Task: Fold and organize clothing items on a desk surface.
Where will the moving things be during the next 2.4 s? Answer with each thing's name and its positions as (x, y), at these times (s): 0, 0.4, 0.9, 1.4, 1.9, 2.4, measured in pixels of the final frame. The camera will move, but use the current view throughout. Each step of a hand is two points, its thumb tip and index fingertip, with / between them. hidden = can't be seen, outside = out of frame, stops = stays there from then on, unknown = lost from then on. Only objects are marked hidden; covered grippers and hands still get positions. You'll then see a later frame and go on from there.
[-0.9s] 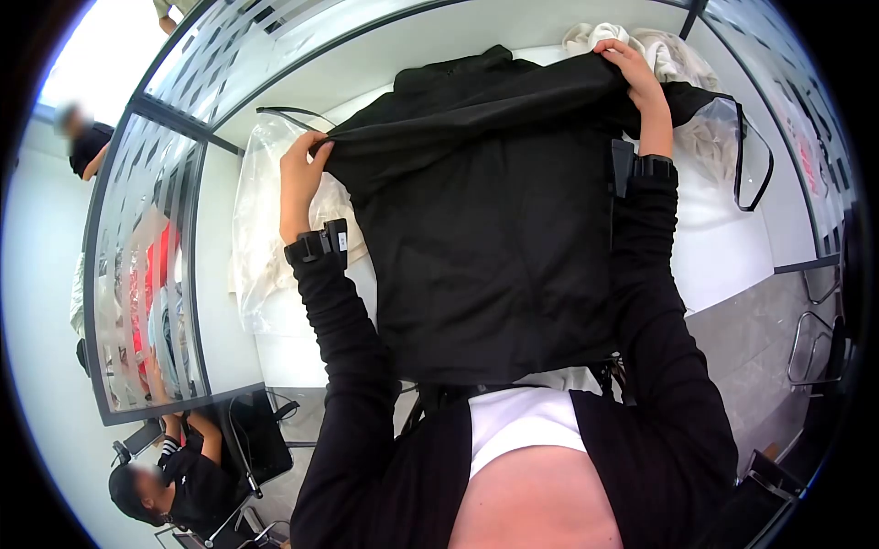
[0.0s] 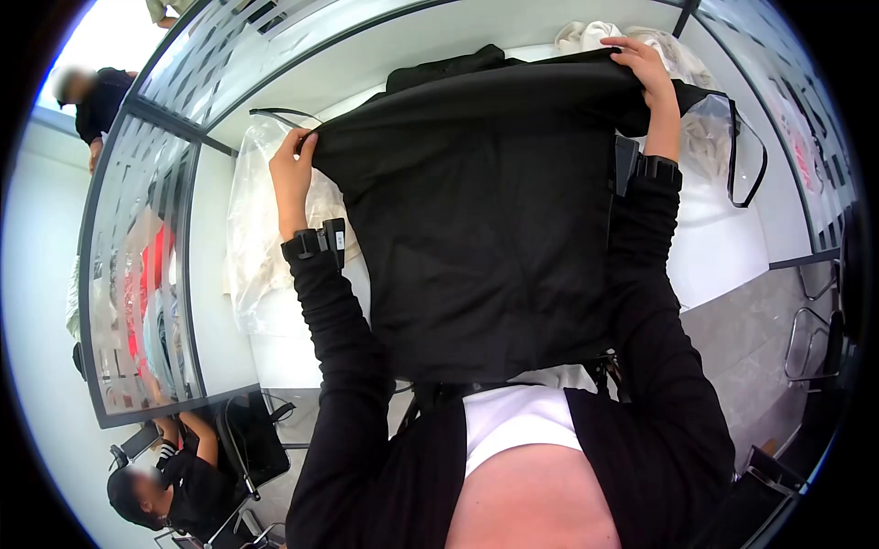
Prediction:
left hand: (313, 134)/(309, 133) (313, 136)/(310, 134) (314, 138)/(312, 136) (316, 139)/(312, 135) (323, 136)/(319, 133) (371, 184)/(359, 169)
right hand: (616, 56)/(602, 42) (611, 48)/(607, 53) (564, 85)/(548, 62) (562, 86)/(569, 81) (611, 41)/(601, 47) (588, 54)/(600, 59)

